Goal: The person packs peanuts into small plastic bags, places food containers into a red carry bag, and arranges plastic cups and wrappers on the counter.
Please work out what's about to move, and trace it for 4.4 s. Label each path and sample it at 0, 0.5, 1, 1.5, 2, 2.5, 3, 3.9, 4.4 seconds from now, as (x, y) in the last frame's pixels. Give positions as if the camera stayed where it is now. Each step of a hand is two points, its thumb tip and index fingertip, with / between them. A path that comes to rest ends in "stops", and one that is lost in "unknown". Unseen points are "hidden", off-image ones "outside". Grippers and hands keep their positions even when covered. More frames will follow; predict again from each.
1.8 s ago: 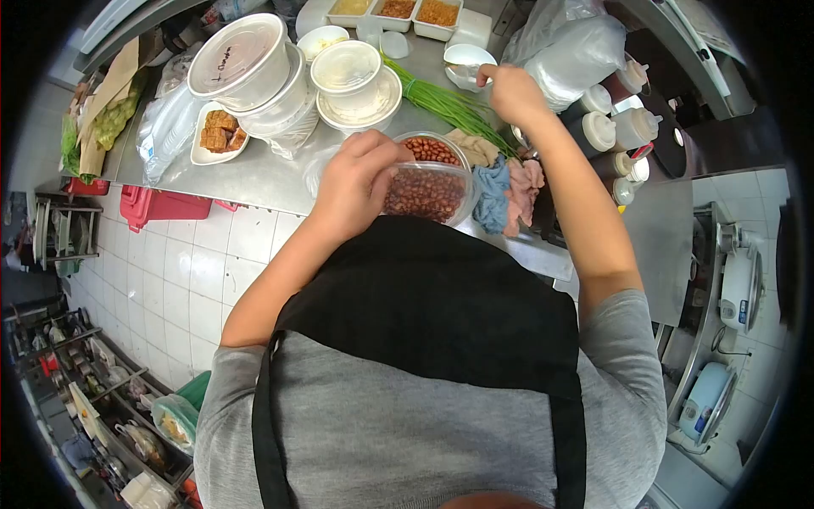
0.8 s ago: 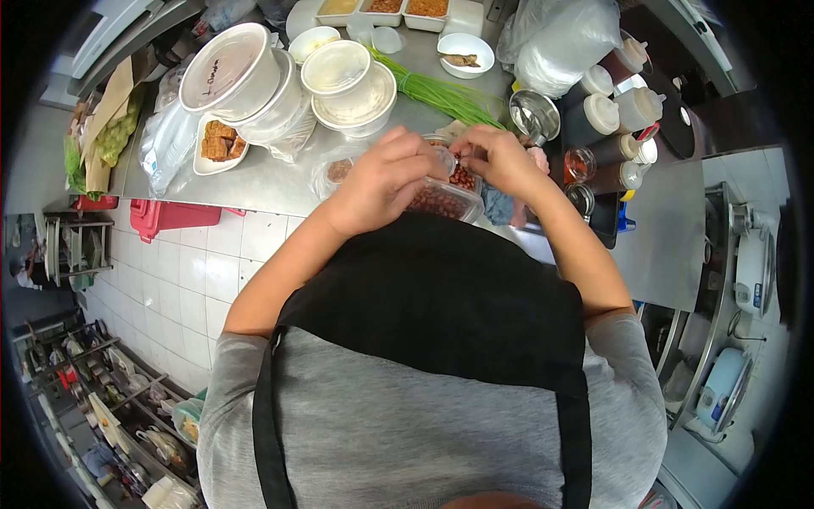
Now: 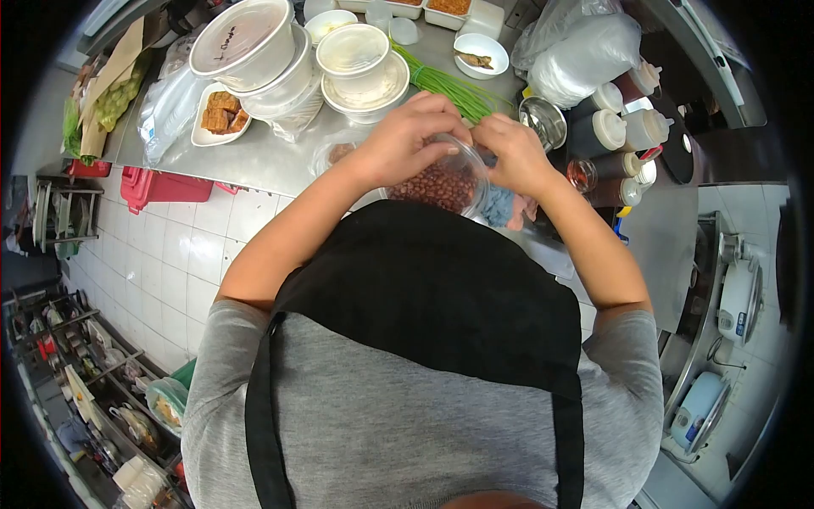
clear round plastic lid: (438, 174) (435, 175) (434, 175) (435, 177) (436, 170) (447, 145) (448, 127) stops
round tub of peanuts: (434, 185) (434, 185) (434, 185) (434, 185) (434, 185) (451, 154) (448, 132) stops
small clear hinged-lid cup: hidden hidden hidden hidden (506, 116) (515, 190) (452, 211) (444, 210) (444, 211)
left hand: (450, 152)/(464, 141) (451, 152)/(464, 141) (451, 151)/(462, 142) (447, 153)/(463, 142) (446, 140)/(465, 116) (462, 197)/(496, 147) (455, 234)/(455, 188) (435, 210)/(432, 197) (437, 211)/(433, 203)
right hand: (476, 161)/(471, 143) (472, 177)/(466, 156) (458, 181)/(448, 147) (464, 158)/(456, 151) (528, 114)/(516, 109) (542, 193)/(529, 184) (476, 204)/(464, 199) (452, 211)/(456, 198) (448, 213)/(450, 204)

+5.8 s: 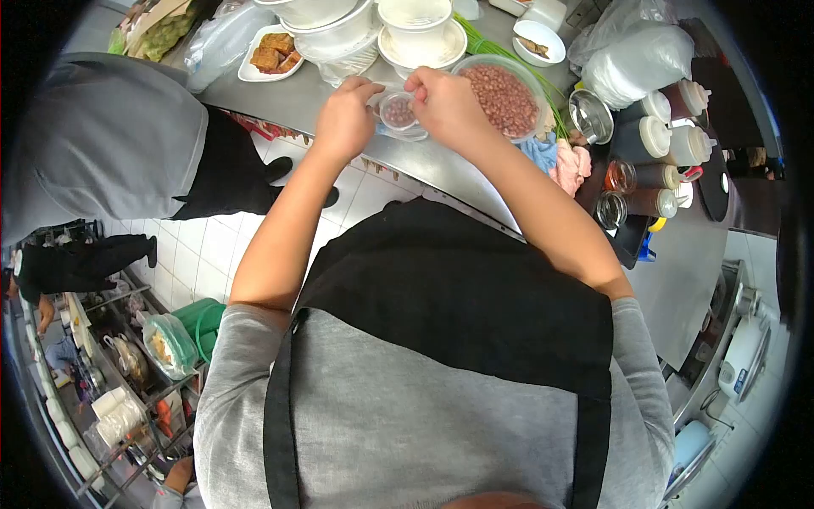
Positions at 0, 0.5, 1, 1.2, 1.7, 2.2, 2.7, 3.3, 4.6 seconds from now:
small clear plastic bag with condiment cup: (398, 115) (384, 98) (397, 84) (394, 93) (414, 96) (415, 122) (399, 109) (405, 115) (395, 107)
left hand: (366, 107)/(381, 88) (353, 74)/(366, 59) (371, 103)/(345, 42) (404, 127)/(396, 92) (400, 139)/(402, 89) (419, 146)/(416, 113) (421, 132)/(414, 101) (413, 131)/(407, 108) (387, 128)/(391, 106)
right hand: (413, 98)/(414, 89) (388, 89)/(391, 79) (395, 74)/(376, 54) (388, 66)/(352, 48) (386, 105)/(387, 83) (384, 127)/(378, 113) (391, 127)/(381, 91) (377, 118)/(365, 91) (339, 118)/(337, 92)

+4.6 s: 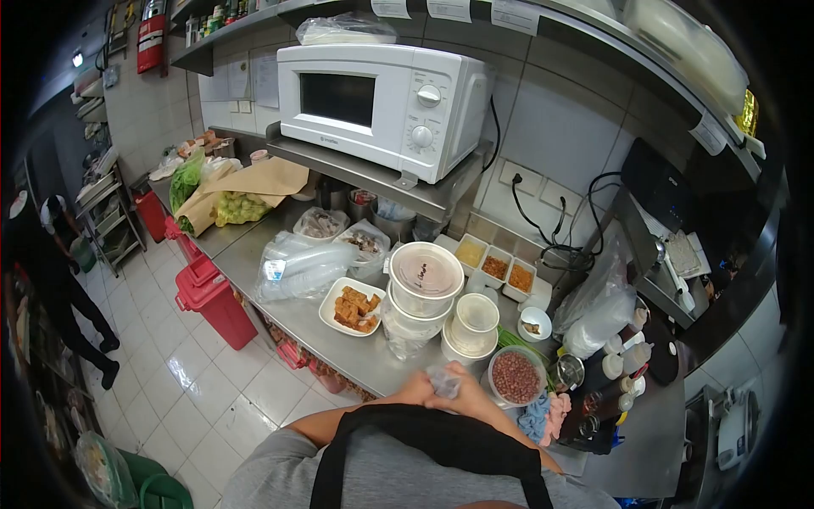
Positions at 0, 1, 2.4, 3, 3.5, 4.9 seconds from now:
small clear plastic bag with condiment cup: (443, 380) (450, 385) (446, 365) (304, 372) (277, 396) (543, 479)
white dish of fried food: (354, 308) (354, 308) (354, 308) (354, 308) (349, 318) (665, 456)
left hand: (445, 398)/(448, 382) (448, 400)/(446, 393) (441, 365)/(445, 361) (299, 376)/(300, 367) (265, 380)/(262, 380) (540, 474)/(546, 469)
right hand: (436, 392)/(440, 374) (455, 396)/(461, 389) (455, 363)/(455, 367) (364, 346)/(362, 346) (360, 336)/(355, 334) (667, 477)/(662, 470)

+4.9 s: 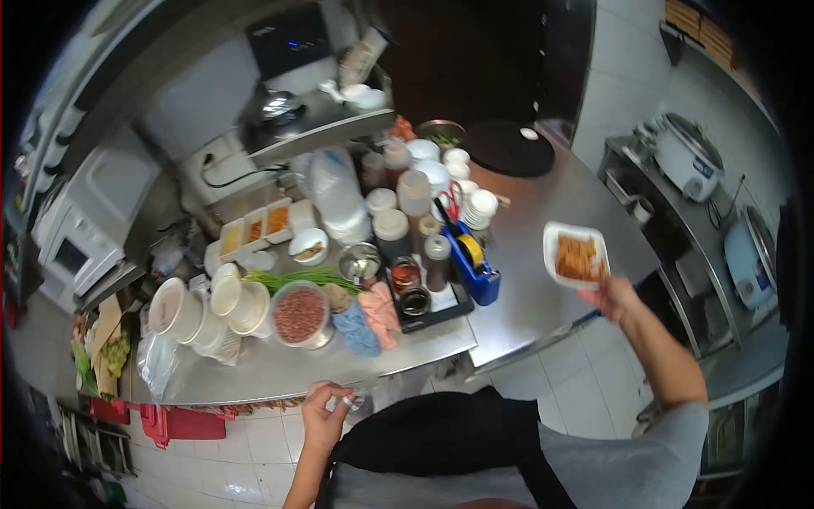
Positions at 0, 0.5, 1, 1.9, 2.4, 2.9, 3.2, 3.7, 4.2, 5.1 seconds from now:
small clear plastic bag with condiment cup: (357, 405) (401, 399) (431, 441) (443, 439) (449, 429) (455, 466) (455, 472) (449, 477) (456, 487) (456, 494)
white dish of fried food: (576, 256) (534, 149) (511, 146) stops
small white sauce dish: hidden (456, 158) (456, 158) (456, 158) (473, 176) (483, 189) stops
squeeze bottle of brown sauce: (415, 200) (415, 200) (415, 200) (415, 200) (415, 200) (415, 200) (410, 195) (493, 84) (520, 164) (517, 161)
left hand: (351, 401)/(350, 393) (389, 405)/(388, 400) (418, 447)/(413, 440) (433, 445)/(428, 440) (439, 435)/(435, 430) (446, 471)/(442, 469) (446, 476)/(442, 475) (439, 481)/(436, 480) (450, 488)/(448, 488) (455, 492)/(453, 492)
right hand: (599, 281)/(586, 274) (546, 156)/(541, 158) (519, 153)/(517, 156) (506, 152)/(504, 136) (477, 162)/(477, 160) (464, 160)/(467, 150) (417, 211)/(401, 159) (490, 75)/(481, 60) (528, 176)/(507, 162) (512, 165)/(501, 163)

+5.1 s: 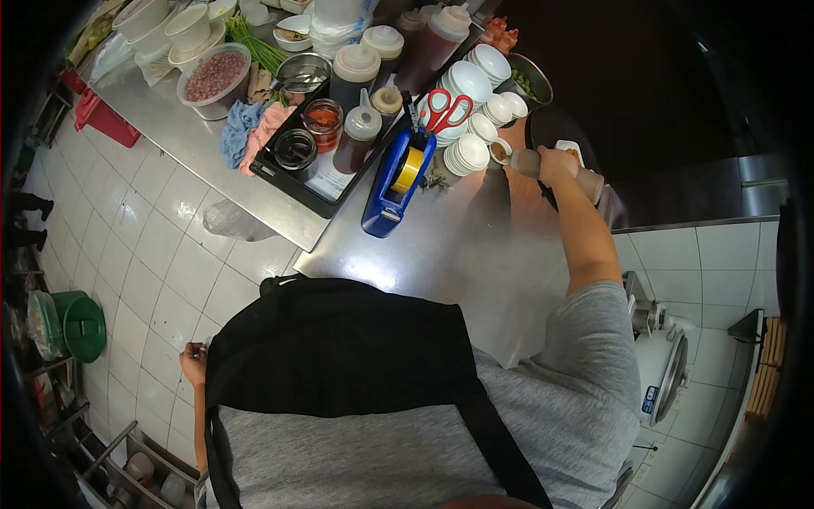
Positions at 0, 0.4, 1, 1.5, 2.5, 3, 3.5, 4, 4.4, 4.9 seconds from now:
small clear plastic bag with condiment cup: (200, 351) (202, 355) (208, 354) (171, 360) (118, 123) (130, 83) (129, 81) (133, 85) (138, 91) (135, 101)
squeeze bottle of brown sauce: (557, 173) (539, 189) (466, 45) (405, 60) stops
left hand: (201, 349)/(199, 348) (199, 355)/(197, 352) (202, 353)/(201, 352) (166, 357)/(166, 356) (121, 104)/(123, 99) (126, 84)/(132, 79) (125, 79)/(132, 76) (128, 85)/(135, 80) (135, 89)/(137, 84) (134, 92)/(136, 93)
right hand: (548, 168)/(543, 155) (533, 194)/(543, 167) (448, 40)/(504, 22) (494, 31)/(514, 20) (105, 101)/(103, 91) (123, 87)/(121, 67) (118, 81)/(121, 60) (128, 88)/(126, 68) (135, 88)/(137, 67) (134, 96)/(138, 74)

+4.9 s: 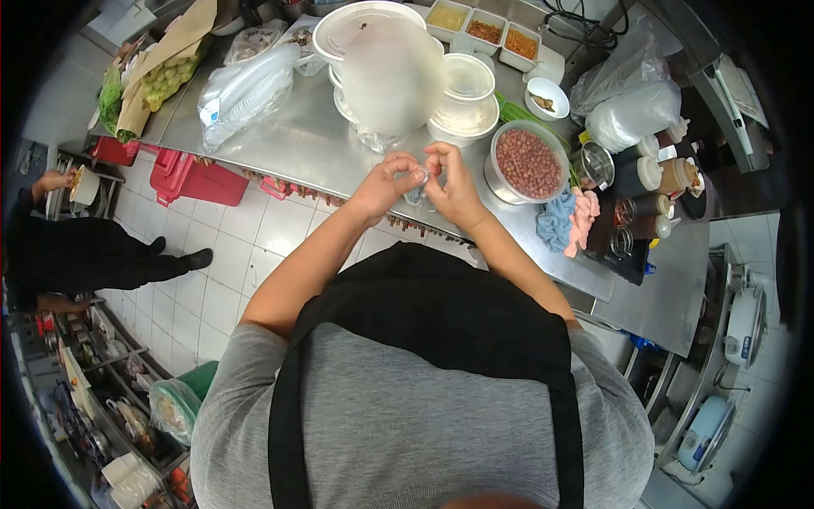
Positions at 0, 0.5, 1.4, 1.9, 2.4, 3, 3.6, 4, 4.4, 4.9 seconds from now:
small clear plastic bag with condiment cup: (417, 185) (435, 174) (430, 176) (423, 185) (416, 188) (424, 190) (414, 147) stops
red-handled scissors: (674, 196) (674, 196) (674, 196) (674, 196) (674, 196) (674, 196) (692, 197) (703, 191) (549, 207) (446, 250)
left hand: (423, 174)/(421, 175) (432, 168)/(430, 168) (433, 180)/(430, 168) (422, 178)/(426, 174) (422, 188)/(426, 179) (449, 186)/(448, 182) (499, 139)/(507, 127) (628, 247)/(627, 241) (539, 280)/(505, 160) (461, 275)/(476, 288)
right hand: (425, 180)/(429, 150) (439, 170)/(465, 144) (440, 169)/(457, 151) (423, 180)/(437, 174) (439, 175)/(452, 182) (570, 218)/(557, 206) (696, 204)/(697, 197) (714, 268)/(721, 266) (556, 230)/(550, 223) (467, 281)/(438, 272)

